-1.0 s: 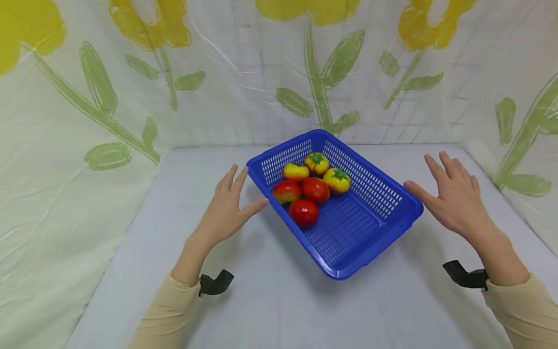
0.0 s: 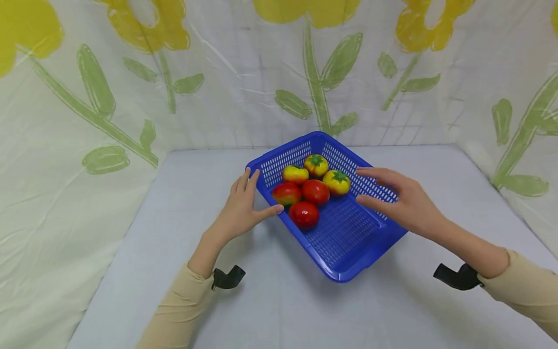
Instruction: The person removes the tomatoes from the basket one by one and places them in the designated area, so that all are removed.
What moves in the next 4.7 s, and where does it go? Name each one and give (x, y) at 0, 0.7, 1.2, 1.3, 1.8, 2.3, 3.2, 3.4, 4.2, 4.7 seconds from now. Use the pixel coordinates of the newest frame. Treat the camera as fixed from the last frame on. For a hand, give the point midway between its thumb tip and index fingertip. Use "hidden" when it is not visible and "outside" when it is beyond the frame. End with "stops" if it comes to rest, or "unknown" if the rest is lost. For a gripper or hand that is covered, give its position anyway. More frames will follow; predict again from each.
right hand: (355, 187) (324, 188) (309, 187) (308, 189) (304, 195) (301, 201) (299, 210) stops

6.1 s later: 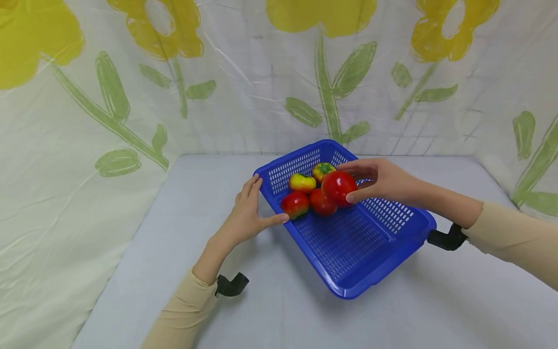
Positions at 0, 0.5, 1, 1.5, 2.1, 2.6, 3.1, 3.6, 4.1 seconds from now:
red and yellow tomato: (339, 188) (358, 187) (396, 172) (420, 171) (450, 177) (455, 193) (443, 205) stops
right hand: (340, 183) (359, 182) (397, 169) (419, 167) (447, 175) (450, 191) (443, 201) (448, 201) (448, 202)

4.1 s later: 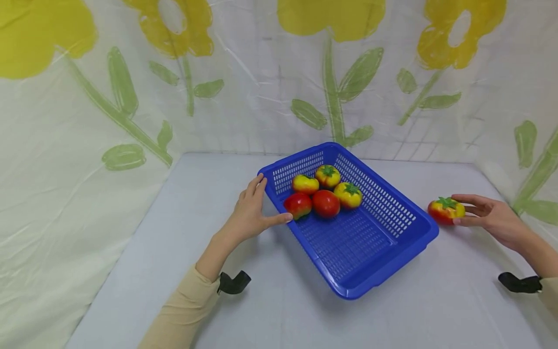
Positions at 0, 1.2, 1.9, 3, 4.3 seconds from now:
red and yellow tomato: (446, 211) (431, 212) stops
right hand: (449, 208) (432, 211) (436, 208) (439, 186) (310, 178)

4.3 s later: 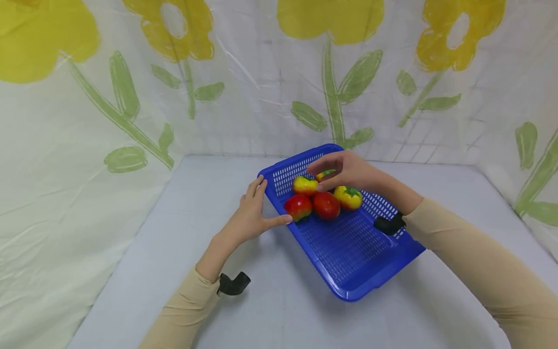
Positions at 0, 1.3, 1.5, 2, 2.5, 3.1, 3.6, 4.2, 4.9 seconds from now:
red and yellow tomato: (298, 207) (298, 209) (298, 208) (298, 209) (300, 209) (301, 196) (301, 186) (303, 181) (306, 176)
right hand: (309, 180) (296, 205) (296, 206) (296, 206) (297, 207) (299, 193) (300, 183) (300, 177) (301, 173)

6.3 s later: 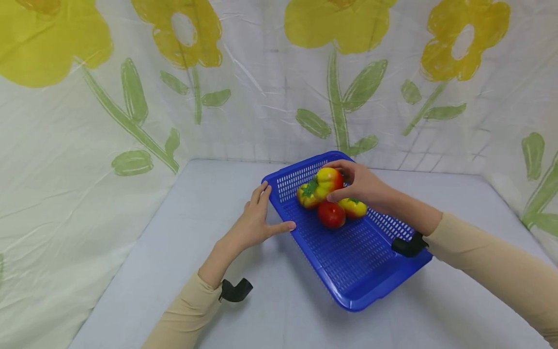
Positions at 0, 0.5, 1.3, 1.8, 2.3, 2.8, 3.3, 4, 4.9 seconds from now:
red and yellow tomato: (329, 182) (336, 184) (348, 187) (361, 192) (378, 196) (384, 201) (390, 205) (427, 205) (465, 201)
right hand: (322, 184) (329, 185) (342, 187) (355, 192) (372, 195) (379, 200) (385, 203) (423, 204) (461, 199)

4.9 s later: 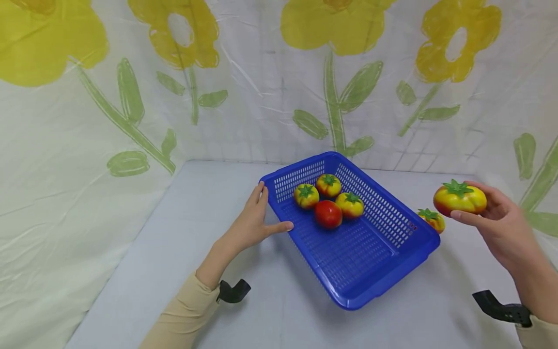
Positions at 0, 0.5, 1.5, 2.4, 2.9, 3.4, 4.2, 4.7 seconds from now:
red and yellow tomato: (459, 200) (475, 209) (465, 221) (462, 221) stops
right hand: (456, 198) (471, 205) (464, 219) (458, 221) (453, 221) (458, 215) (463, 210) (467, 205)

